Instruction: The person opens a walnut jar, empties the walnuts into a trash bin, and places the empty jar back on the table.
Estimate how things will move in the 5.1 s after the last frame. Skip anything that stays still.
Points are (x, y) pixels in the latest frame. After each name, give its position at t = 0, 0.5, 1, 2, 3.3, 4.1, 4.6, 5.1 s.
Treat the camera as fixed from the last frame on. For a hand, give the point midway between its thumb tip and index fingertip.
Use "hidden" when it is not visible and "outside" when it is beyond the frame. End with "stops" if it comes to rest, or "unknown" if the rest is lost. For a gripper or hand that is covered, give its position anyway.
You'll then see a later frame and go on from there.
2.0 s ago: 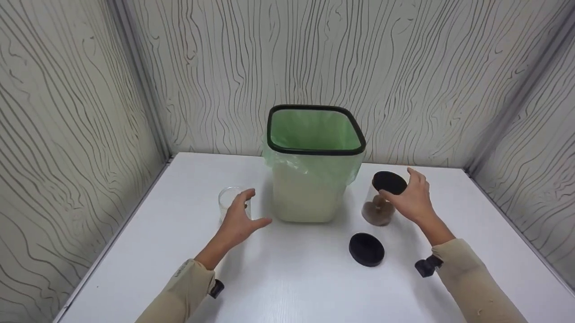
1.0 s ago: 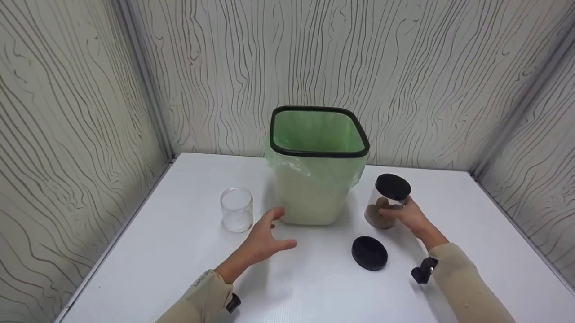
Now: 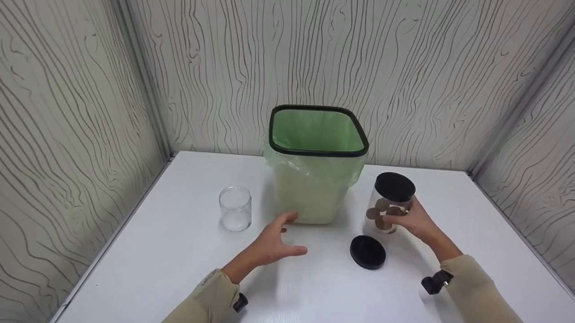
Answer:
clear plastic jar: (389, 205) (372, 224) (356, 237) (344, 256) (338, 251) (337, 251) (334, 242) (336, 248)
black jar lid: (395, 187) (372, 199) (353, 215) (329, 234) (315, 228) (315, 230) (313, 223) (313, 229)
brown walnuts: (385, 214) (371, 235) (357, 248) (347, 263) (341, 256) (341, 255) (340, 245) (341, 252)
left hand: (309, 237) (319, 232) (332, 225) (339, 239) (329, 237) (329, 238) (325, 229) (322, 235)
right hand: (390, 215) (376, 228) (362, 238) (347, 257) (343, 254) (339, 256) stops

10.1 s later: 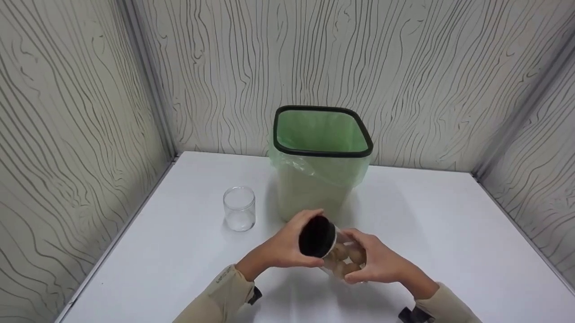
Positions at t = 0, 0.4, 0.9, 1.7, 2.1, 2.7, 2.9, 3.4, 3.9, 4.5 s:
clear plastic jar: (341, 254) (340, 247) (339, 241) (342, 235) (342, 234) (346, 232) (346, 232) (352, 230) stops
black jar lid: (317, 237) (314, 230) (313, 224) (305, 225) (296, 227) (284, 232) (282, 235) (272, 243) (264, 250) (261, 251)
brown walnuts: (347, 257) (347, 251) (346, 245) (350, 243) (354, 243) (357, 242) (359, 242) (363, 241) stops
left hand: (331, 244) (331, 237) (328, 231) (320, 233) (310, 235) (295, 241) (293, 243) (282, 249) (273, 256) (272, 259)
right hand: (344, 262) (345, 257) (346, 254) (350, 250) (353, 249) (357, 247) (358, 247) (364, 244) stops

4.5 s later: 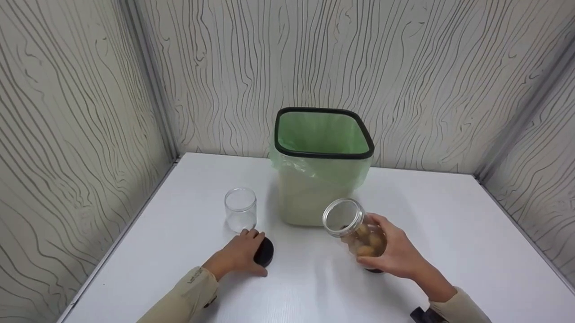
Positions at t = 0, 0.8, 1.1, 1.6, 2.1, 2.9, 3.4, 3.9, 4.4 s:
clear plastic jar: (355, 230) (355, 229) (355, 228) (355, 227) (355, 223) (372, 197) (392, 169) (395, 149) (389, 140)
brown walnuts: (367, 240) (368, 240) (368, 239) (368, 238) (367, 234) (382, 208) (401, 181) (405, 160) (401, 152)
left hand: (273, 260) (280, 247) (281, 216) (275, 170) (281, 147) (288, 144) stops
right hand: (366, 244) (366, 243) (366, 243) (366, 242) (367, 239) (383, 212) (405, 187) (410, 167) (405, 158)

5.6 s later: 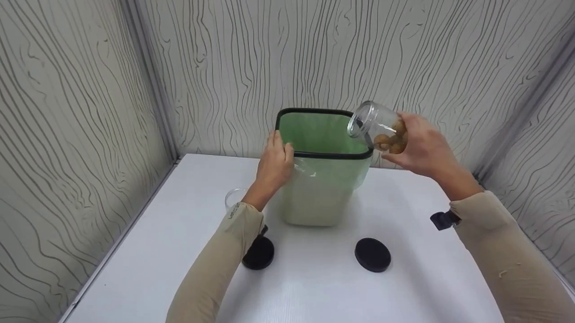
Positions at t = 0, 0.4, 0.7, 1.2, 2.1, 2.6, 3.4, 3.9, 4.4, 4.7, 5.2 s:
brown walnuts: (391, 138) (391, 136) (389, 133) (381, 132) (366, 140) (364, 139) (361, 141) (365, 139) (363, 137) (358, 137) (358, 137)
right hand: (397, 144) (398, 142) (397, 140) (393, 138) (389, 132) (392, 130) (390, 135) (392, 132) stops

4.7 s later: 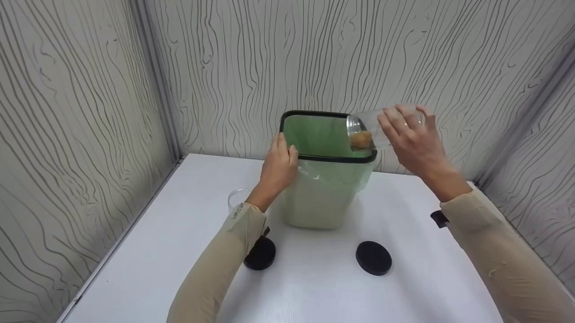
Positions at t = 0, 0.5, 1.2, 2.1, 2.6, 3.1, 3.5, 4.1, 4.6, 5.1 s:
clear plastic jar: (378, 128) (378, 128) (379, 128) (374, 128) (372, 128) (372, 124) (377, 125) (391, 134) (400, 150) (407, 164)
right hand: (394, 132) (394, 134) (393, 137) (391, 134) (388, 133) (388, 129) (393, 129) (409, 145) (417, 165) (418, 180)

